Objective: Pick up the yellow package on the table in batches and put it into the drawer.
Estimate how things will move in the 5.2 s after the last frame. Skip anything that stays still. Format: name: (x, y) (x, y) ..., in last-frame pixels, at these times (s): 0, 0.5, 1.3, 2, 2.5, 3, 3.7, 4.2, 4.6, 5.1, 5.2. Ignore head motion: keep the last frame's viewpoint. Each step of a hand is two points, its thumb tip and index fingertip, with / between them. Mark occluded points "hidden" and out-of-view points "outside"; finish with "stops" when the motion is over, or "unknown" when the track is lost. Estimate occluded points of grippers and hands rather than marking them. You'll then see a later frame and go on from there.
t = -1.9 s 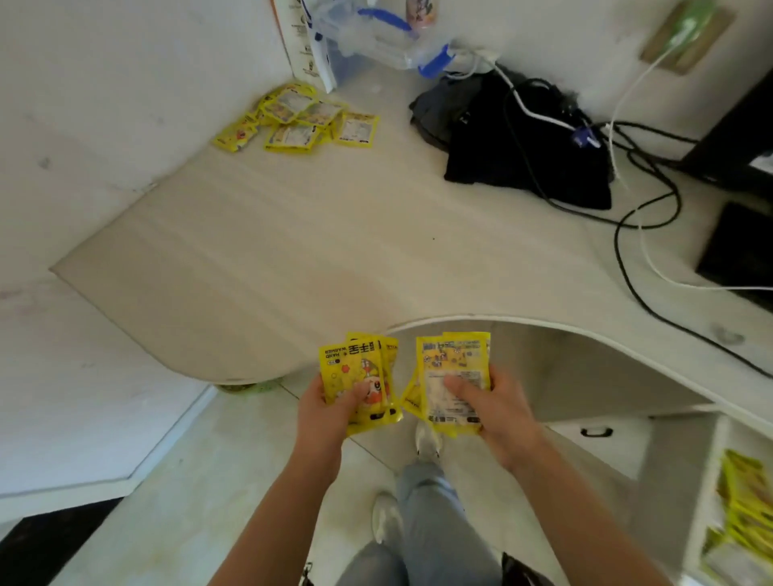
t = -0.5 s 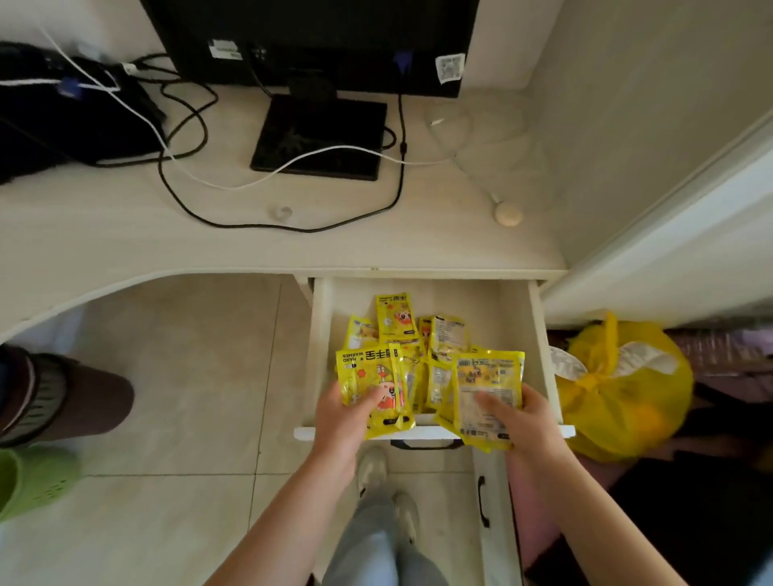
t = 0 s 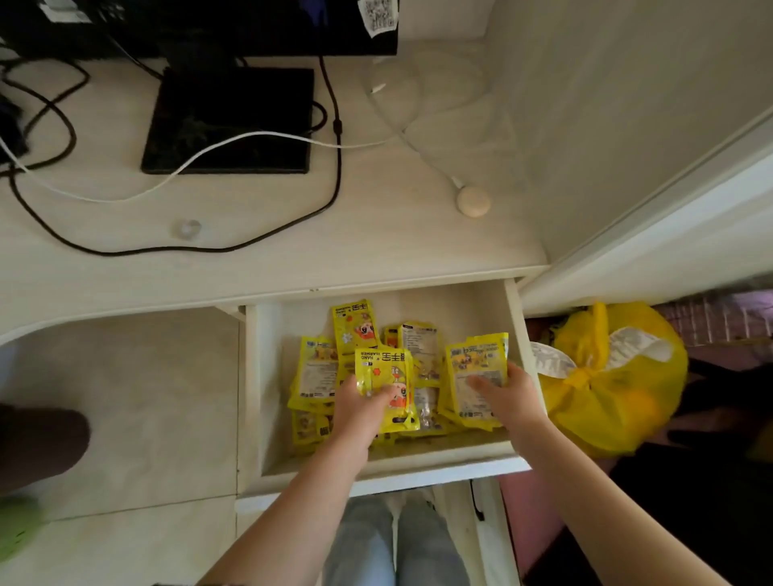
bunch of yellow packets: (386, 387) (410, 367) (420, 400) (420, 400) hidden hidden hidden hidden hidden hidden hidden
left hand: (398, 380)/(357, 369) (416, 365)/(386, 358) (359, 443)/(355, 427) outside outside outside outside outside outside outside outside
right hand: (471, 376)/(476, 368) (470, 372)/(472, 360) (459, 411)/(460, 376) outside/(193, 568) outside outside outside outside outside outside outside

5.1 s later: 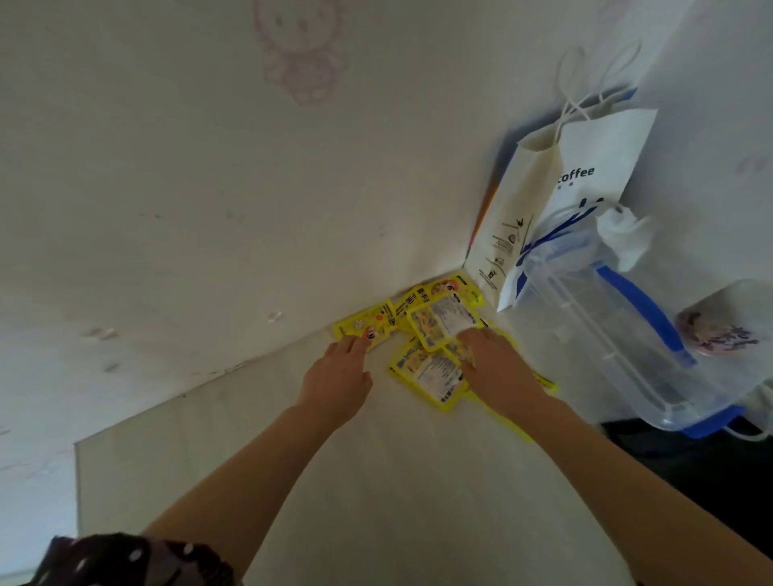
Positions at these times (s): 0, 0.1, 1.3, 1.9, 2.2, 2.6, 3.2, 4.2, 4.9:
bunch of yellow packets: (365, 324) (365, 324) (363, 346) (395, 332) (414, 373) (420, 383) (422, 386) (403, 349) (439, 307)
bunch of yellow packets: hidden hidden (456, 329) (527, 365) (543, 407) (522, 402) (512, 393) (514, 389) (495, 357)
left hand: (365, 369)/(367, 338) (366, 362)/(369, 332) (359, 362)/(367, 353) (395, 335)/(397, 326) (415, 367)/(414, 360) (424, 386)/(411, 372) (427, 391)/(410, 378) (403, 352)/(385, 348) (443, 308)/(442, 309)
right hand: (466, 361)/(460, 342) (471, 352)/(458, 323) (457, 341)/(439, 309) (528, 372)/(528, 374) (541, 412)/(538, 409) (534, 404)/(539, 410) (519, 393)/(522, 393) (516, 389)/(523, 380) (496, 355)/(500, 349)

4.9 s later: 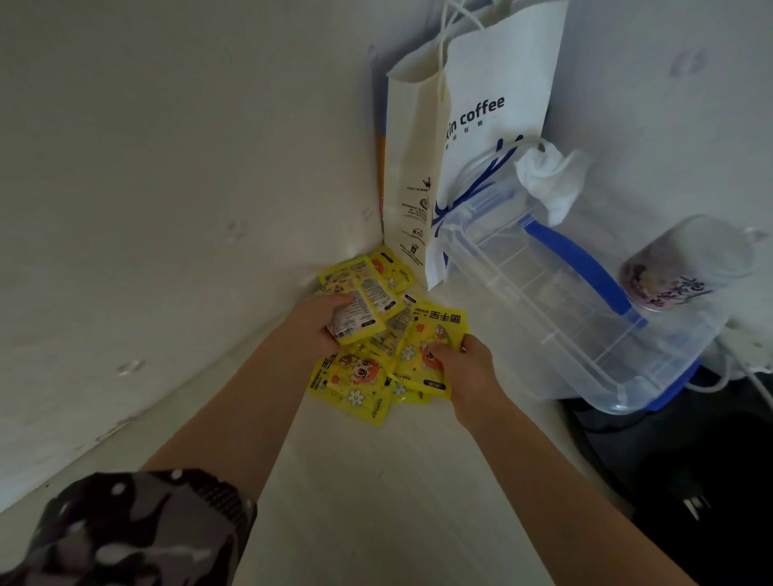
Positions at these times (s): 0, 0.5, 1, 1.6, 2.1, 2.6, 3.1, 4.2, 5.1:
bunch of yellow packets: (359, 300) (369, 292) (369, 288) (367, 306) (334, 488) outside outside hidden outside
bunch of yellow packets: (429, 349) (437, 358) (443, 359) (451, 378) (496, 514) outside outside hidden outside
left hand: (360, 302)/(362, 302) (375, 291)/(363, 290) (370, 288)/(370, 288) (365, 310)/(357, 302) (319, 520)/(326, 486) outside outside unknown
right hand: (429, 346)/(433, 338) (443, 357)/(446, 350) (449, 357)/(451, 348) (461, 380)/(466, 368) (514, 555)/(515, 521) outside unknown

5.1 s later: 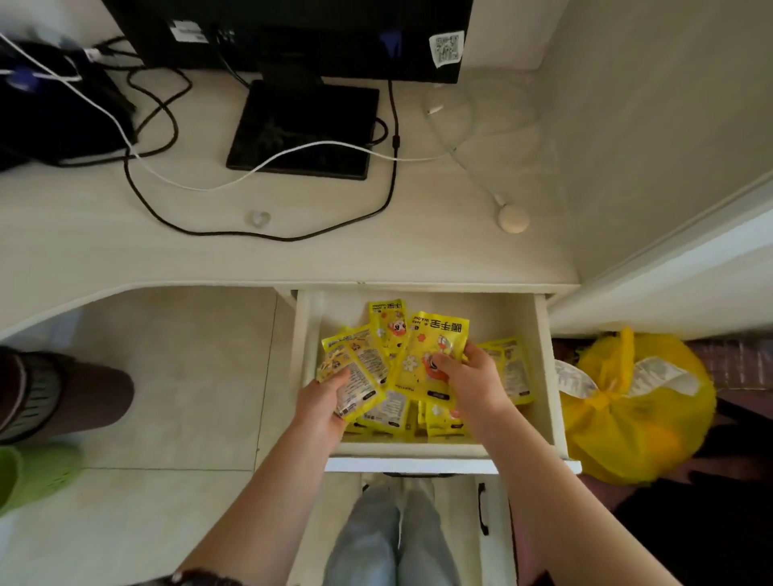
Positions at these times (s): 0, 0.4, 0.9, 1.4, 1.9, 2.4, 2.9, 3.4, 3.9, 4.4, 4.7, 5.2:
bunch of yellow packets: (354, 370) (358, 351) (357, 342) (350, 344) (350, 344) (350, 344) hidden hidden hidden hidden hidden hidden
left hand: (355, 373)/(351, 374) (361, 347)/(352, 353) (364, 358)/(353, 346) (358, 390)/(356, 367) (261, 459)/(258, 444) outside outside outside outside outside outside outside
right hand: (433, 356)/(433, 347) (429, 346)/(430, 339) (449, 354)/(443, 351) (462, 358)/(463, 337) (357, 410)/(352, 380) (92, 492)/(83, 461) outside outside outside outside outside outside

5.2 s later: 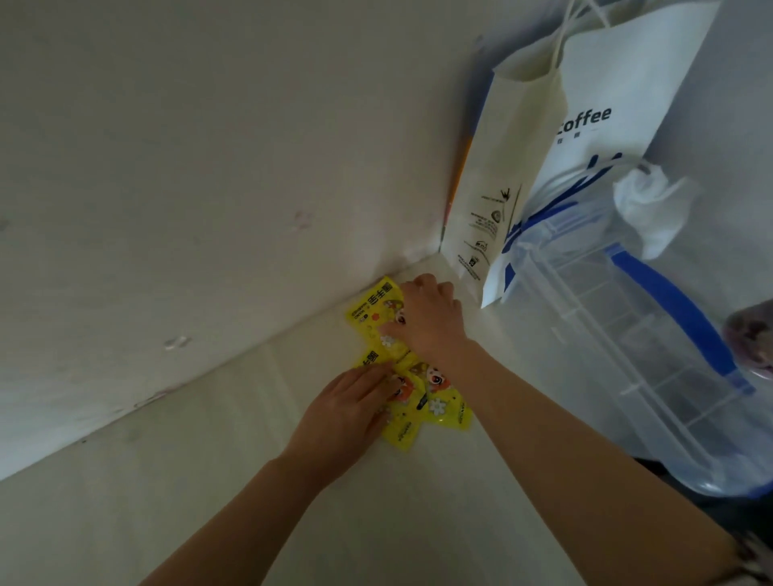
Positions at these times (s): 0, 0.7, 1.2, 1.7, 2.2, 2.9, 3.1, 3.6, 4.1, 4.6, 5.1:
bunch of yellow packets: (393, 402) (357, 413) (412, 316) (446, 325) (383, 352) outside outside outside hidden hidden hidden
bunch of yellow packets: (386, 317) (441, 334) (431, 405) (423, 408) (446, 425) outside outside outside hidden hidden hidden
left hand: (389, 411)/(397, 387) (364, 428)/(360, 383) (417, 330)/(400, 300) (444, 337)/(441, 296) (379, 363)/(358, 341) outside outside outside unknown
right hand: (380, 323)/(408, 290) (448, 346)/(450, 324) (441, 411)/(449, 413) (428, 408)/(439, 380) (455, 436)/(465, 402) outside outside outside unknown

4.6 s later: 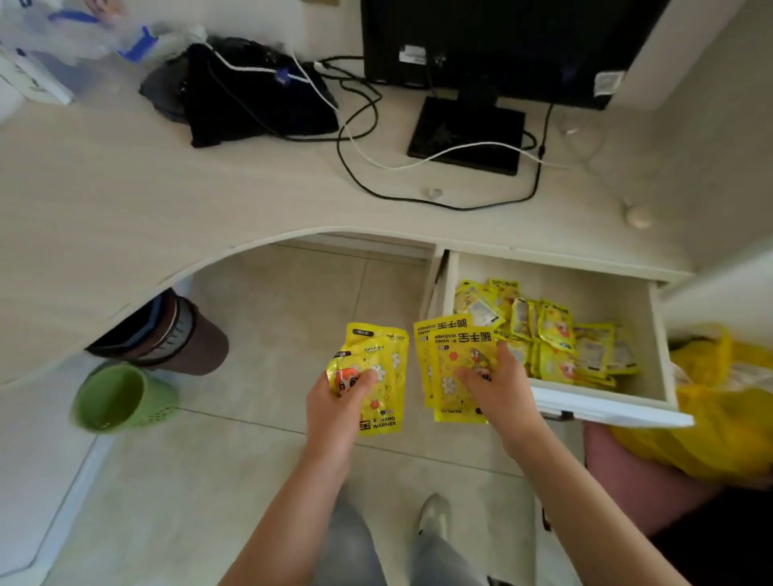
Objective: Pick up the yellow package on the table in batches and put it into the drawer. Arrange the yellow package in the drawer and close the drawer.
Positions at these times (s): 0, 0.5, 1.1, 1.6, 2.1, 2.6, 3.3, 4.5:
white desk drawer: (556, 336) (556, 336) (556, 336) (556, 336) (556, 336) (556, 336) (534, 337) (526, 310)
bunch of yellow packets: (371, 378) (511, 362) (532, 319) (552, 304) (546, 297) (531, 283) (531, 283) hidden
bunch of yellow packets: (459, 369) (595, 363) (593, 337) (590, 327) (598, 316) (599, 310) (599, 310) hidden
left hand: (376, 372)/(370, 367) (508, 353)/(505, 351) (533, 314)/(510, 317) (543, 312)/(540, 313) (524, 323)/(515, 312) (516, 363)/(520, 357) (490, 380)/(476, 387) (494, 315)/(493, 324)
right hand: (458, 366)/(465, 349) (603, 371)/(601, 353) (596, 340)/(601, 332) (593, 331)/(591, 330) (615, 331)/(611, 324) (647, 371)/(635, 362) (627, 408)/(621, 411) (621, 340)/(613, 339)

